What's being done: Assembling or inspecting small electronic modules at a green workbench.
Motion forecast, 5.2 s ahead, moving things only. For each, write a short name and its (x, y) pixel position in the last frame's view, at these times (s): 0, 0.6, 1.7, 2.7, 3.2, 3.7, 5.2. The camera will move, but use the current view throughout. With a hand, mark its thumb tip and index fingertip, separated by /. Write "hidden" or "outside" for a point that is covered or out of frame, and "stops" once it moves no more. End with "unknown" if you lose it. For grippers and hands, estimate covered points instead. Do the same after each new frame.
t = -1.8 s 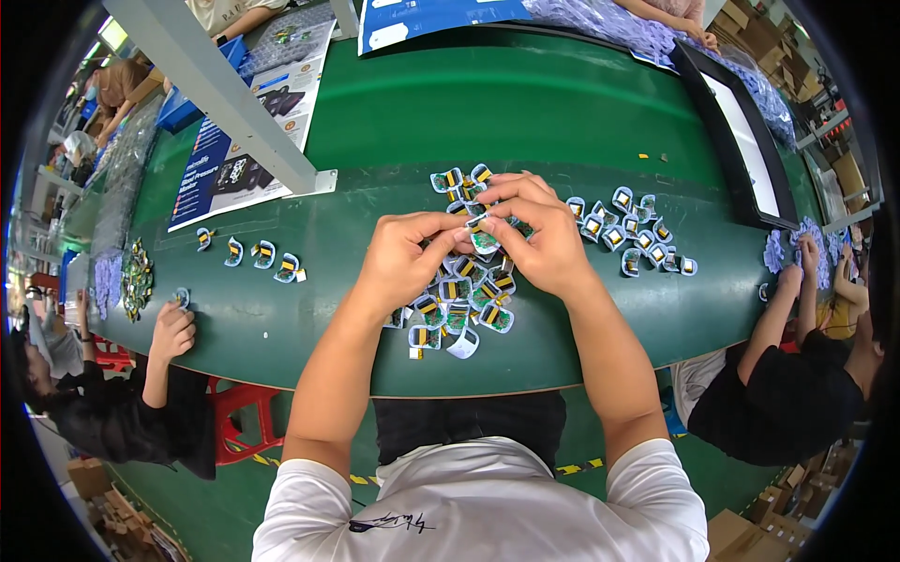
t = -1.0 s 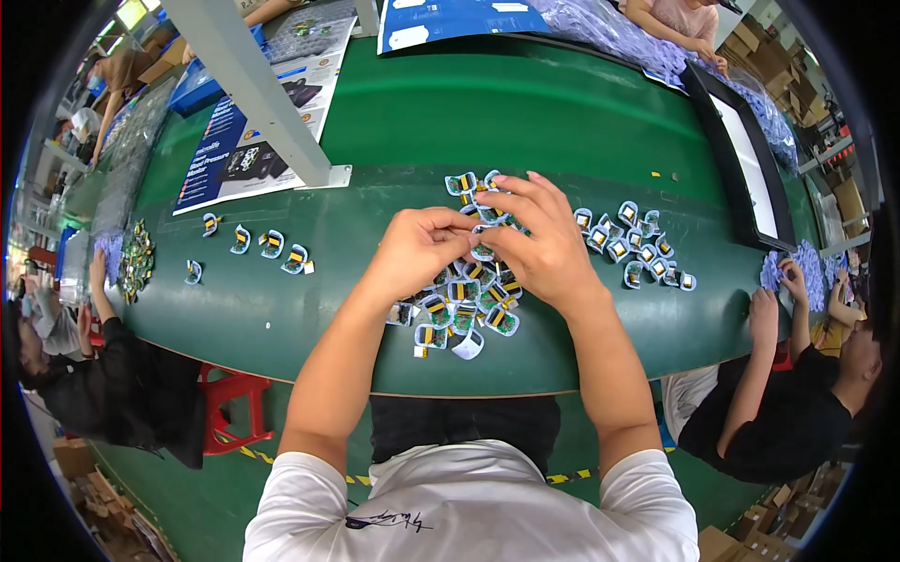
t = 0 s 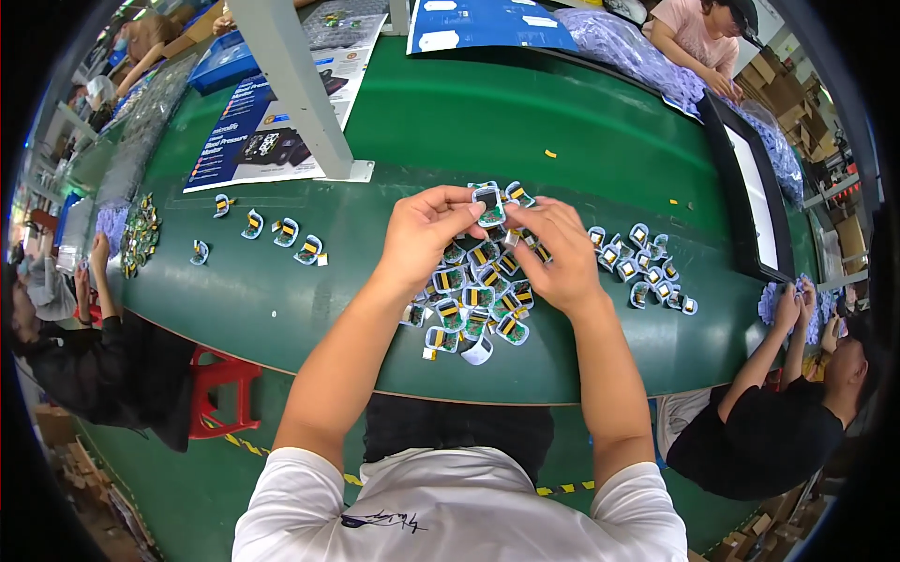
small white electronic module: (488, 205) (494, 216) (500, 231) (504, 220) (506, 223) (508, 223) (498, 213)
left hand: (479, 209)/(481, 196) (480, 220)/(484, 207) (490, 234)/(494, 221) (490, 231)/(495, 214) (492, 231)/(498, 214) (493, 235)/(500, 216) (484, 222)/(488, 204)
right hand: (515, 237)/(514, 209) (508, 251)/(503, 237) (525, 231)/(527, 226) (510, 242)/(514, 226) (518, 232)/(521, 220) (520, 233)/(520, 227) (503, 242)/(510, 213)

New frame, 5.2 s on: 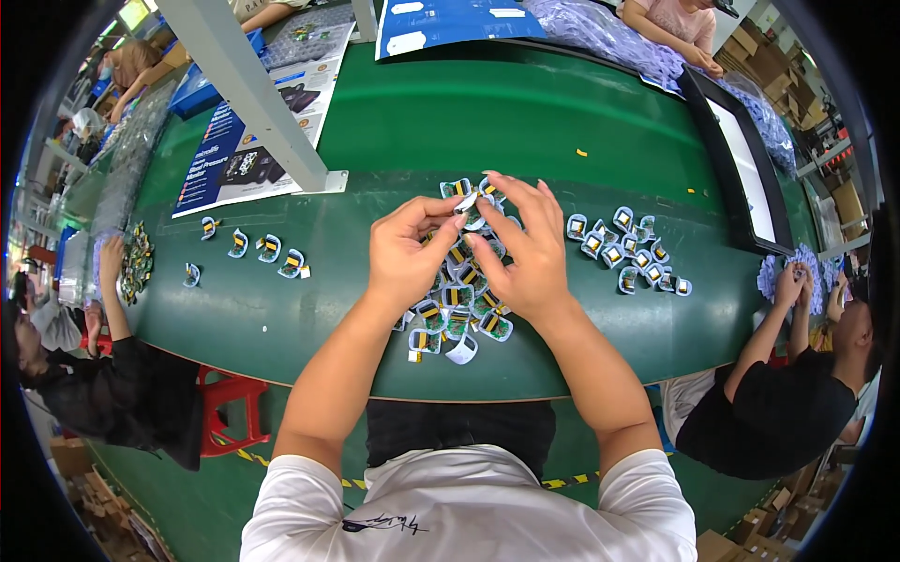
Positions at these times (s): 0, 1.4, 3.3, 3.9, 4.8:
bunch of small white modules: (629, 249) (629, 249) (662, 254) (706, 253) (706, 268)
left hand: (458, 220)/(460, 202) (454, 218)/(453, 199) (446, 215)/(450, 196) (407, 206)/(411, 190) (392, 249)/(382, 240)
right hand: (477, 239)/(481, 208) (468, 244)/(463, 214) (608, 232)/(619, 209) (691, 251)/(703, 238) (530, 229)/(527, 212)

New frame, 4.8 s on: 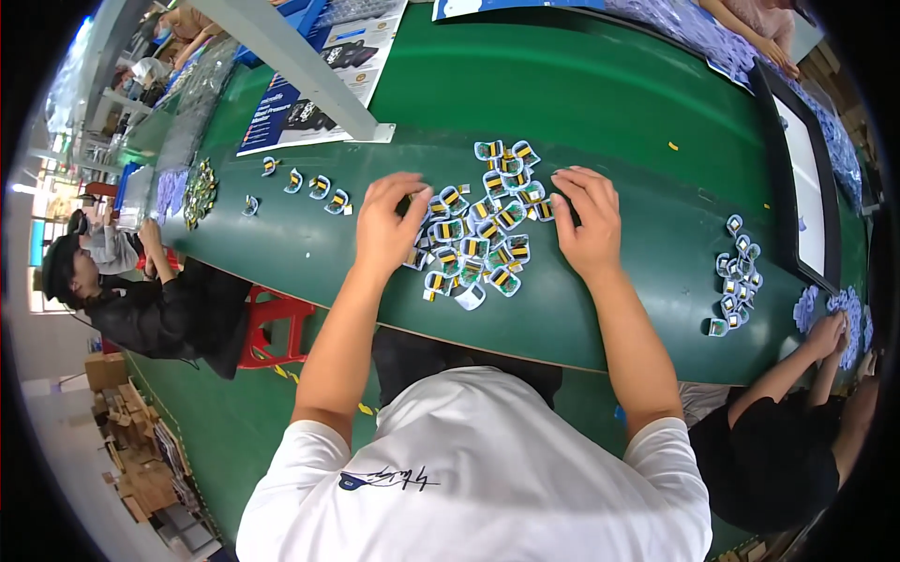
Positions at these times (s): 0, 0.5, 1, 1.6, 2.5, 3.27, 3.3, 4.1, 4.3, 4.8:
small white electronic module: (453, 200) (448, 176) (475, 190) (490, 206) (480, 220) (481, 217) (481, 217) (481, 207) (480, 206) (491, 222)
left hand: (430, 198)/(422, 189) (447, 176)/(446, 167) (470, 190)/(473, 175) (486, 210)/(491, 187) (465, 210)/(481, 192) (472, 211)/(484, 190) (472, 212)/(484, 190) (483, 211)/(490, 211) (480, 209)/(487, 206) (486, 217)/(496, 220)
right hand: (559, 196)/(557, 179) (557, 175)/(553, 161) (487, 199)/(486, 172) (502, 212)/(496, 194) (483, 241)/(486, 203) (483, 236)/(490, 197) (483, 237)/(489, 197) (488, 225)/(481, 203) (484, 226)/(480, 202) (503, 211)/(501, 198)

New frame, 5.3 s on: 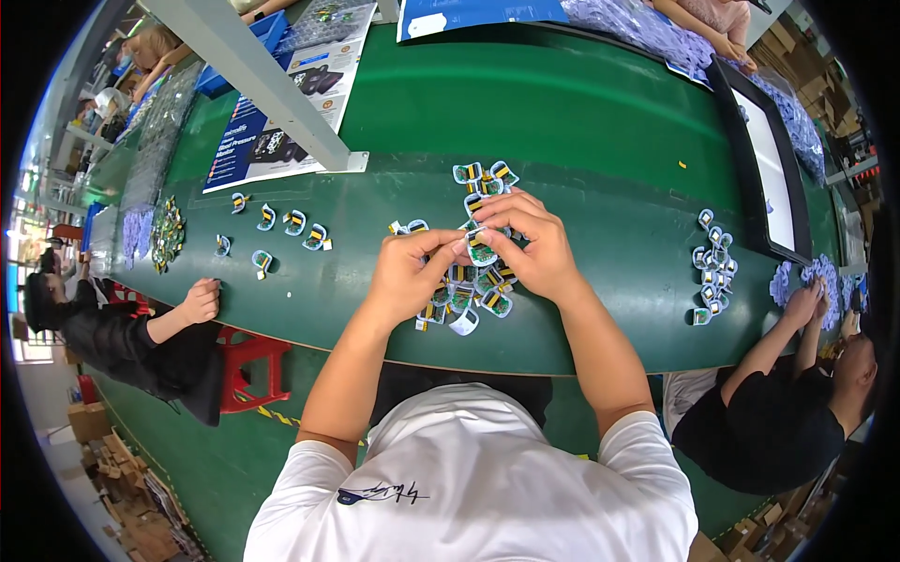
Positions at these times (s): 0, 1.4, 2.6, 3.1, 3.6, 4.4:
small white electronic module: (481, 249) (474, 249) (471, 220) (470, 237) (469, 242) (461, 227)
left hand: (460, 245)/(467, 239) (464, 245)/(467, 237) (452, 222)/(458, 213) (463, 232)/(470, 220) (466, 238)/(474, 225) (455, 232)/(459, 214)

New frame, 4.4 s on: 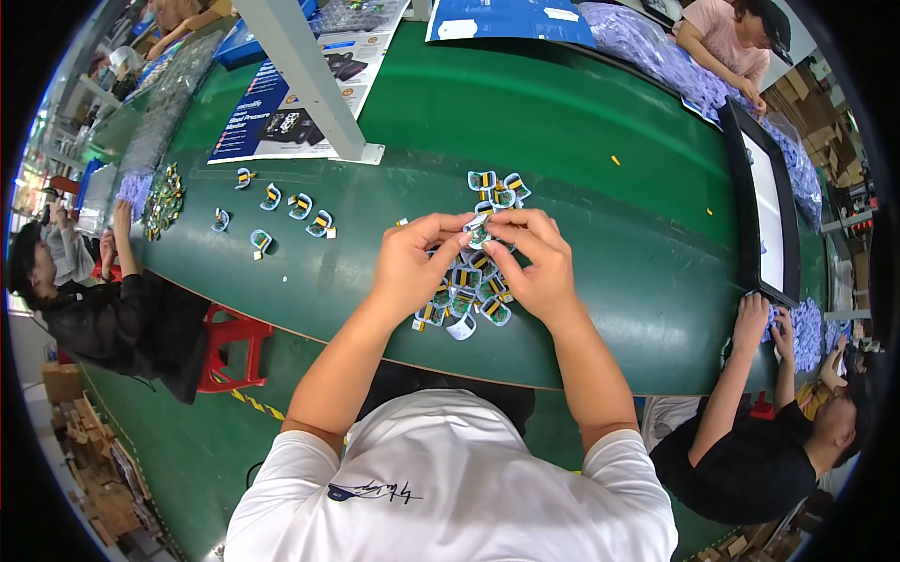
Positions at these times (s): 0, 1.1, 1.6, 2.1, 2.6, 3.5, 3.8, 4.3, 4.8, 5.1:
small white electronic module: (477, 232) (476, 219) (607, 213) (624, 225) (643, 239) stops
small white electronic module: hidden hidden (427, 234) (430, 236) (489, 253) (493, 237) (490, 244) (489, 245) (497, 246) (499, 251)
left hand: (464, 237)/(470, 220) (462, 228)/(464, 206) (435, 217)/(435, 200) (422, 226)/(417, 216) (485, 240)/(483, 232) (470, 242)/(482, 232) (470, 238)/(488, 221) (472, 241)/(489, 223) (487, 254)/(491, 248) (478, 248)/(483, 239)
right hand: (491, 248)/(491, 230) (509, 229)/(498, 201) (609, 211)/(618, 207) (642, 201)/(651, 196) (509, 243)/(506, 223) (493, 277)/(489, 245) (498, 263)/(505, 228) (497, 265)/(504, 229) (508, 241)/(500, 223) (504, 240)/(498, 224)

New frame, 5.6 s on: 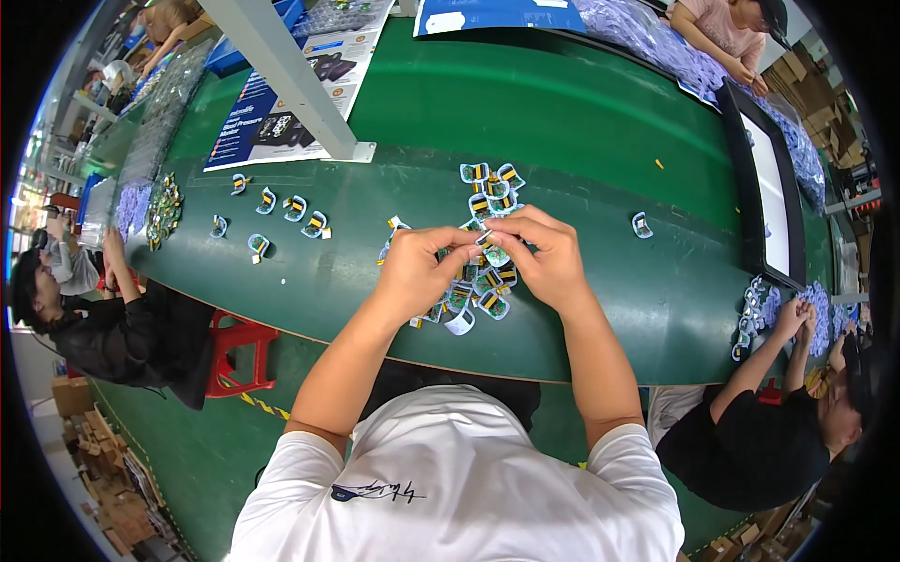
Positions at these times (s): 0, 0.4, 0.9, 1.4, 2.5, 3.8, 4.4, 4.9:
small white electronic module: (494, 249) (496, 251) (492, 251) (486, 249) (475, 252) (474, 220) (492, 221) (504, 221)
left hand: (473, 248)/(477, 239) (472, 250)/(476, 242) (468, 251)/(473, 243) (474, 250)/(473, 241) (468, 269)/(468, 262) (467, 220)/(466, 212) (481, 221)/(485, 208) (494, 218)/(504, 203)
right hand: (496, 237)/(490, 222) (496, 238)/(490, 223) (492, 239)/(488, 225) (489, 238)/(487, 223) (484, 269)/(484, 264) (479, 248)/(474, 235) (506, 230)/(506, 221) (523, 217)/(525, 209)

